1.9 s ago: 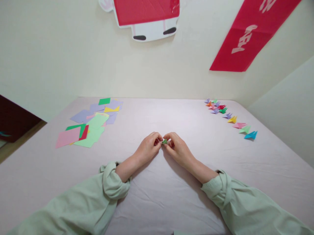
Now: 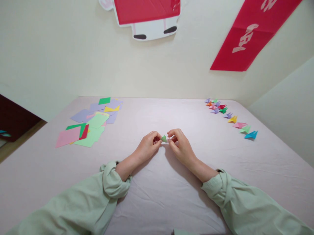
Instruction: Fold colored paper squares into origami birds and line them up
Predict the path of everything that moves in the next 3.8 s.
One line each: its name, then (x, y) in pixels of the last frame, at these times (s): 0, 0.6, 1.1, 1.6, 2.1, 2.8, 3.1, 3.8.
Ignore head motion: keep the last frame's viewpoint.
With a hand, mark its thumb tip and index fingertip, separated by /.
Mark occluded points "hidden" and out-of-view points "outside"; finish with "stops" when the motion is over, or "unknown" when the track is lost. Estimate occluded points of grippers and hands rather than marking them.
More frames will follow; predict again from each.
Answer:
left hand: (160, 142)/(162, 143) (165, 142)/(163, 142) (165, 138)/(162, 138) (165, 140)/(165, 136) (165, 137)/(162, 136) (164, 141)/(164, 138) (164, 141)/(163, 141) (164, 140)/(163, 141)

